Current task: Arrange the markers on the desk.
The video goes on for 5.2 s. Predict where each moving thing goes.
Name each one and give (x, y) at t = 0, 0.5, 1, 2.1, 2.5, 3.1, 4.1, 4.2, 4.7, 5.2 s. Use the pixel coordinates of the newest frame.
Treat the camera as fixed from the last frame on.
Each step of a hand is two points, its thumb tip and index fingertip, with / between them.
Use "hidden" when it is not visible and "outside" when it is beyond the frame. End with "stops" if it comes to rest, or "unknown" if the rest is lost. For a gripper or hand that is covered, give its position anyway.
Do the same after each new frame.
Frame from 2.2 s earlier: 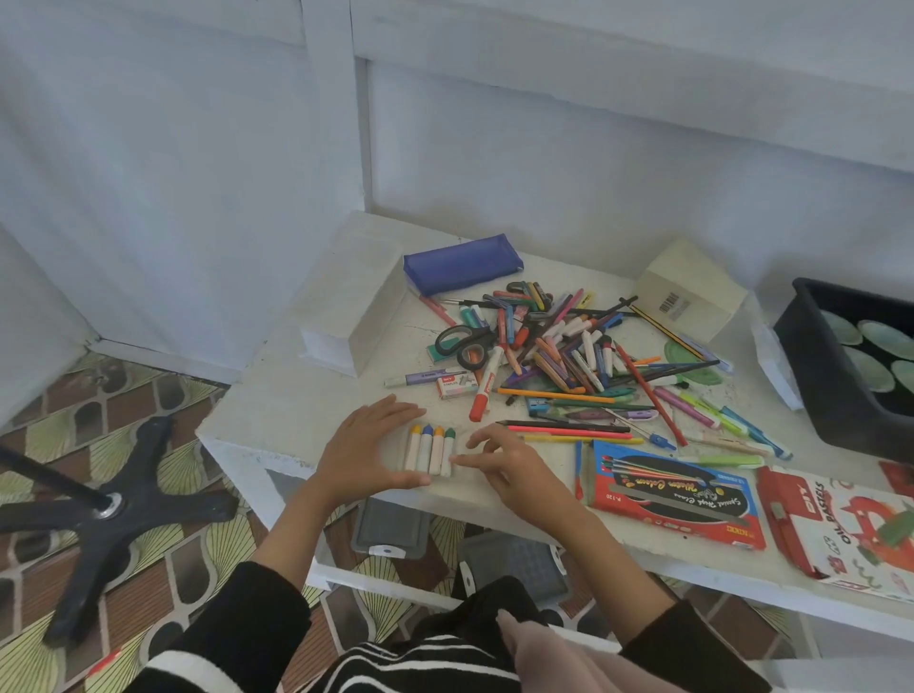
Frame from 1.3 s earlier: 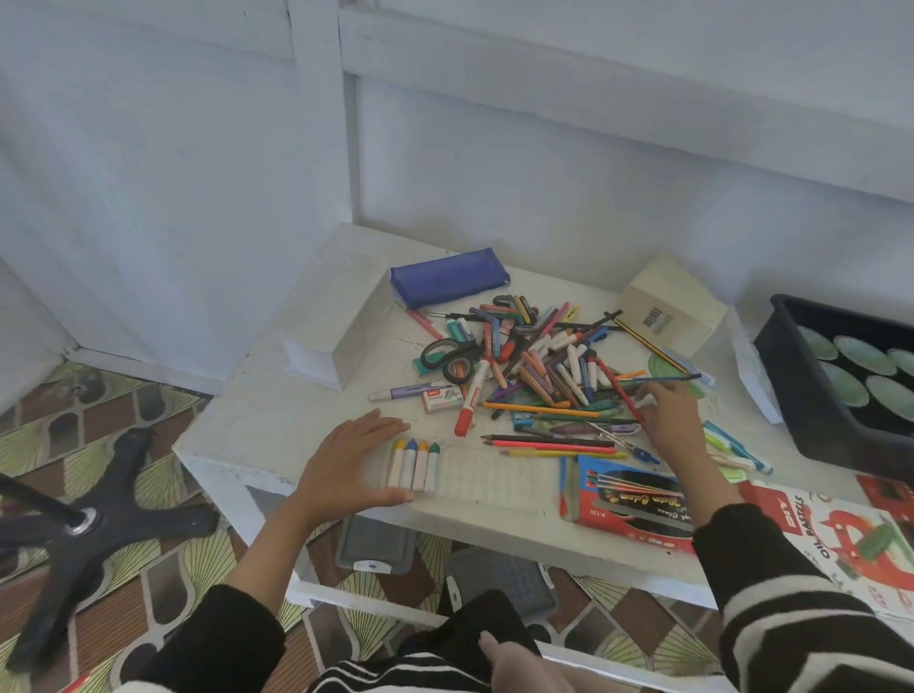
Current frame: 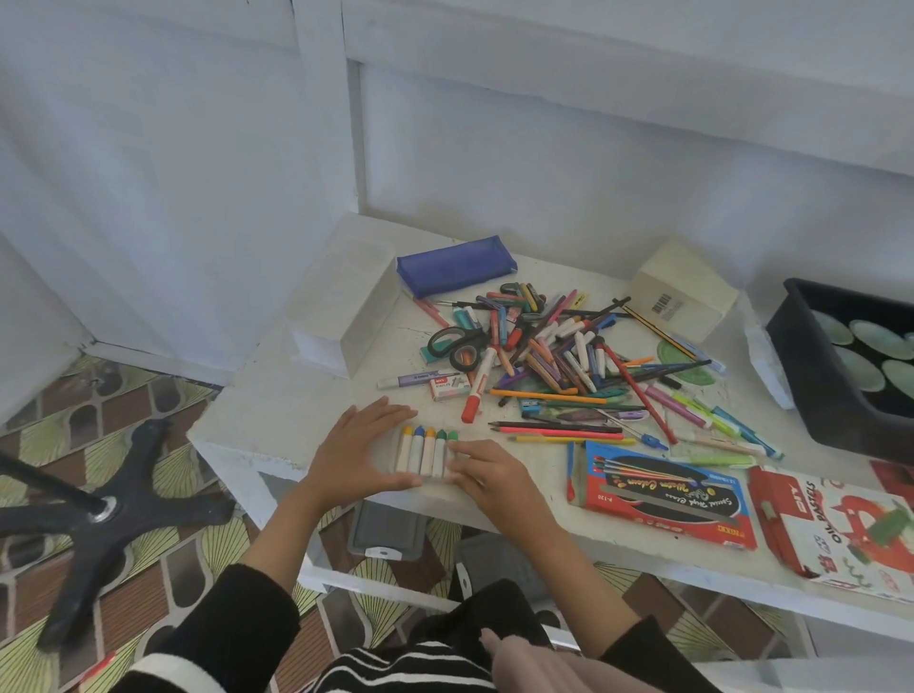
white tube with purple cap: hidden hidden (614, 362) (461, 455) stops
white tube with red cap: hidden hidden hidden hidden hidden (607, 349) (487, 430) (490, 438) (471, 451) (473, 454)
right hand: (455, 475)/(451, 468) (580, 386)/(571, 373) (612, 365)/(624, 367) (465, 470)/(462, 467) (472, 463)/(467, 457) (607, 349)/(603, 343) (501, 424)/(492, 416) (491, 436)/(487, 426) (468, 473)/(467, 471) (508, 436)/(502, 428)

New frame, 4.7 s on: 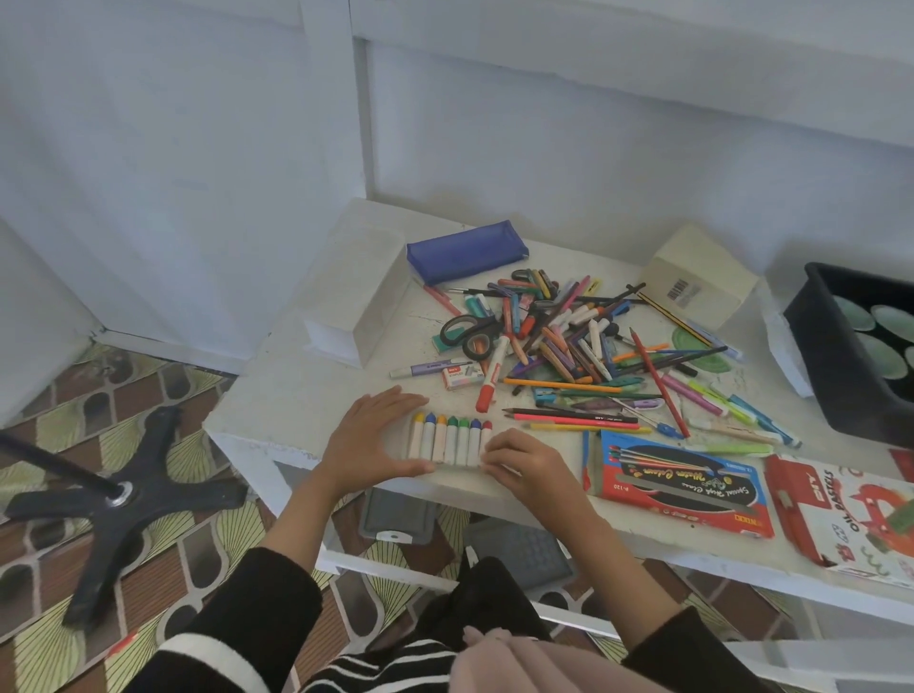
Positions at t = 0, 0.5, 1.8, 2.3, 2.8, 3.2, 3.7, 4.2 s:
white tube with white cap: hidden hidden (528, 414) (534, 442) (502, 443) stops
right hand: (484, 463)/(482, 461) (522, 426)/(516, 418) (519, 418)/(518, 414) (519, 440)/(518, 424) (505, 460)/(500, 462) (572, 369)/(563, 365) (585, 333)/(603, 316) (587, 329)/(589, 322)

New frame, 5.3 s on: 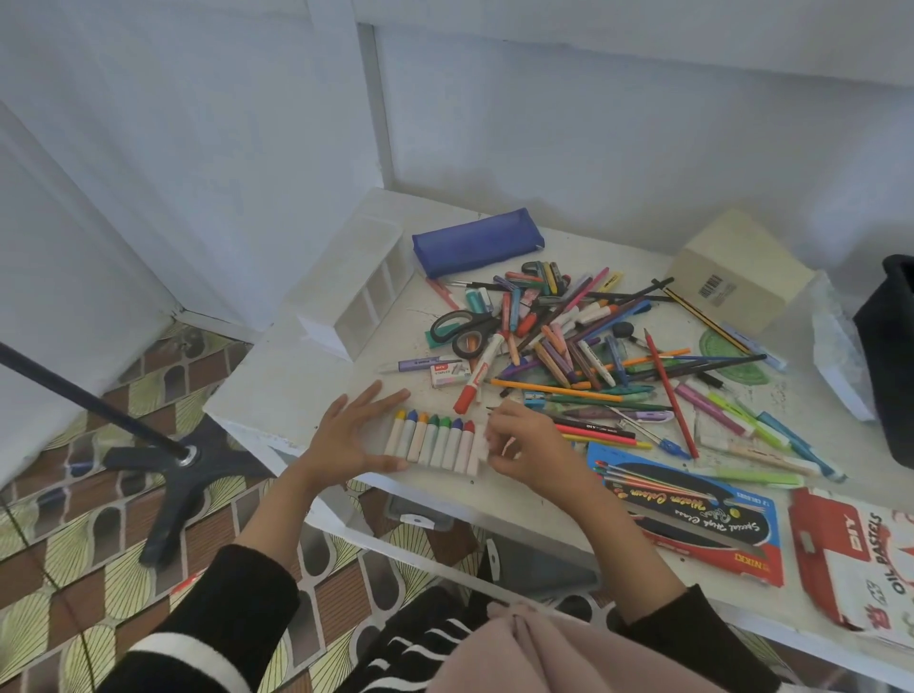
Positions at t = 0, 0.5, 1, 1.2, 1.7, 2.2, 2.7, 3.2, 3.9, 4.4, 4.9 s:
white tube with red-orange cap: hidden hidden hidden hidden (585, 317) (592, 326) (522, 399) (501, 459) stops
right hand: (493, 455)/(495, 453) (479, 459)/(484, 438) (527, 379)/(529, 365) (580, 323)/(582, 310) (584, 326)/(608, 296) (603, 330)/(601, 324) (520, 418)/(521, 397) (505, 445)/(485, 446) (488, 464)/(496, 412) (597, 312)/(584, 311) (598, 316)/(589, 304)

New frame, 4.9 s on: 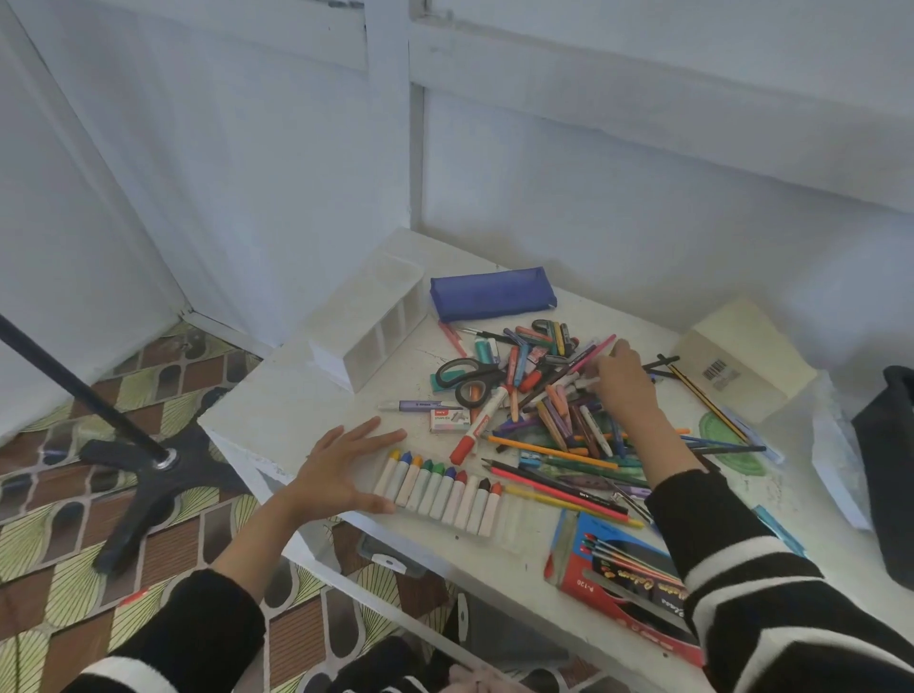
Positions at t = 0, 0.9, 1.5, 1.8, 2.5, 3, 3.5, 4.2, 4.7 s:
white tube with ochre cap: (590, 380) (529, 489) (504, 507) stops
white tube with brown cap: hidden hidden hidden hidden hidden (569, 383) (593, 390) (524, 500) (515, 517)
right hand: (602, 383)/(594, 369) (524, 486)/(526, 484) (491, 531)/(493, 531) (497, 530)/(498, 528) (596, 375)/(576, 372) (571, 386)/(559, 382) (596, 387)/(601, 385) (524, 515)/(525, 515) (506, 540)/(517, 540)

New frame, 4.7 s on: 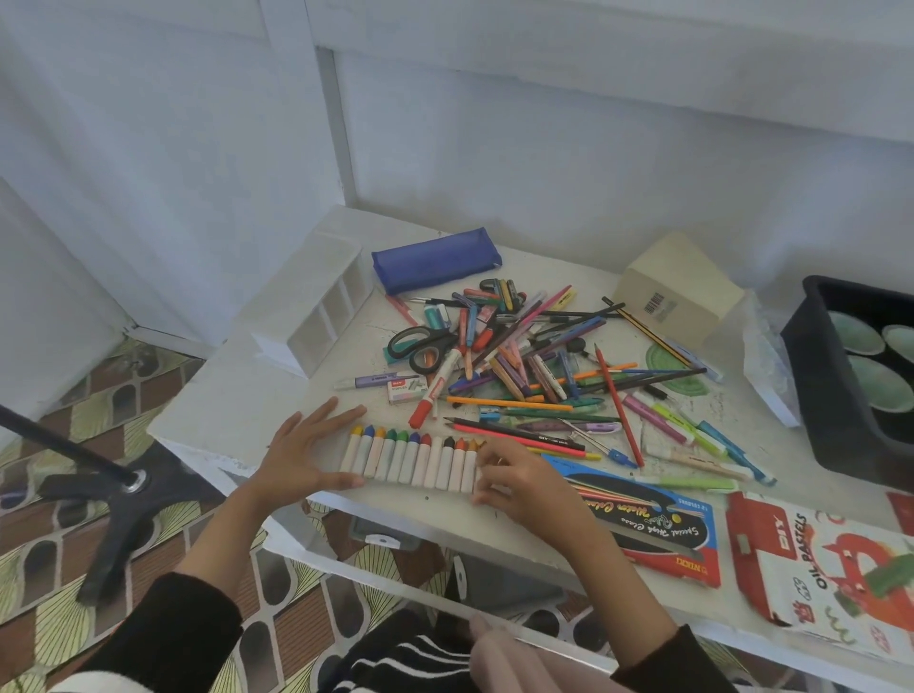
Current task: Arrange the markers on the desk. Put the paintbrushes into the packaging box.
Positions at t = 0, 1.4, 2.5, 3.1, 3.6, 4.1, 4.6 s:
white tube with light green cap: (396, 457) (396, 457) (436, 472) hidden hidden hidden hidden
white tube with purple cap: (408, 459) (408, 459) (452, 476) hidden hidden hidden hidden
white tube with red cap: (421, 462) (421, 462) (466, 478) hidden hidden hidden hidden
white tube with white cap: (433, 463) (433, 463) (481, 483) hidden hidden hidden hidden
white tube with black cap: (444, 464) (444, 464) (495, 487) hidden hidden hidden hidden
white tube with red-orange cap: (457, 466) (457, 466) (510, 491) hidden hidden hidden hidden
white tube with ochre cap: (468, 467) (468, 467) (525, 494) hidden hidden hidden hidden
white tube with brown cap: (480, 469) (482, 473) (540, 500) hidden hidden hidden hidden
clear plastic tray of tubes: (416, 460) (415, 467) (460, 481) (537, 462) (573, 395) hidden hidden
blue and red watercolour box: (636, 520) (612, 517) (632, 539) (645, 533) (666, 474) (622, 440) (557, 421)
left hand: (363, 476)/(360, 407) (401, 505)/(404, 428) (453, 514)/(476, 437) (554, 506)/(594, 431) (567, 344)/(561, 322) (606, 336)/(616, 363) (529, 329)/(536, 311)
right hand: (473, 492)/(484, 490) (557, 538)/(572, 444) (572, 559)/(591, 459) (576, 546)/(616, 455) (594, 475)/(655, 405) (558, 429)/(622, 367) (529, 367)/(569, 322)

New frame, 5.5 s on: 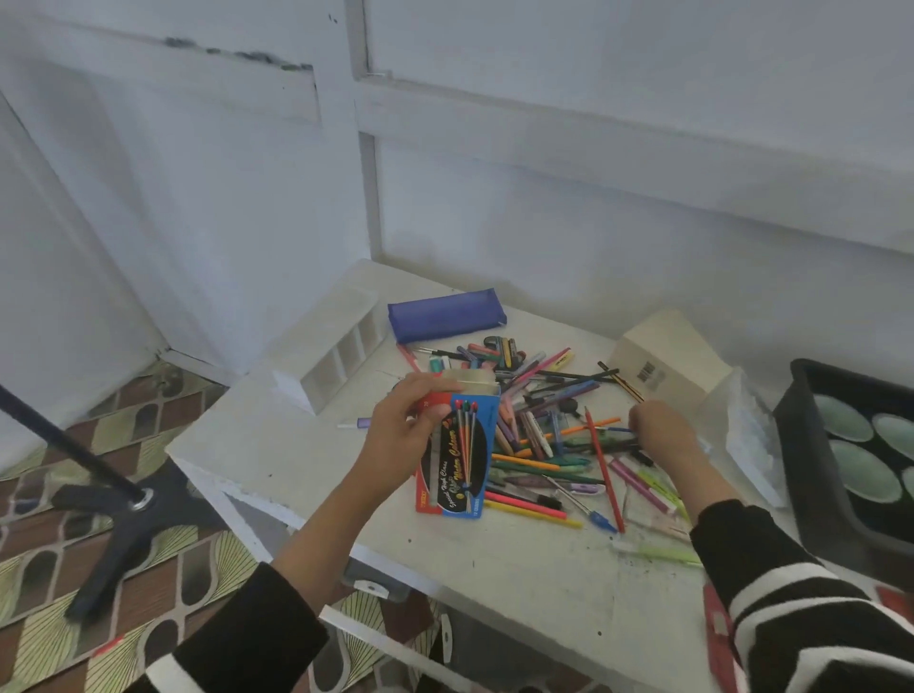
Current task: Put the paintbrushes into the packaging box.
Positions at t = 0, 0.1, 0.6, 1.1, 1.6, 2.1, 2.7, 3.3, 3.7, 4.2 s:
blue and red watercolour box: (458, 450) (458, 449) (454, 450) (456, 452) (453, 459) stops
blue paintbrush: (623, 429) (621, 418) (563, 320) (529, 306) (477, 362) (474, 390) hidden hidden hidden hidden
left hand: (442, 401)/(457, 388) (444, 404)/(458, 384) (443, 400)/(444, 390) (445, 402)/(445, 398) (445, 409)/(445, 404) (443, 416)/(443, 412) (449, 421)/(439, 359) (452, 403)/(450, 380) (447, 395)/(456, 382) (439, 392)/(452, 385)
right hand: (645, 436)/(638, 436) (653, 417)/(639, 417) (570, 293)/(561, 308) (543, 267)/(511, 305) (460, 364)/(457, 385) (473, 368)/(474, 368) (486, 383)/(477, 367) (476, 396)/(470, 378) (480, 398)/(473, 380) (480, 397)/(470, 385)

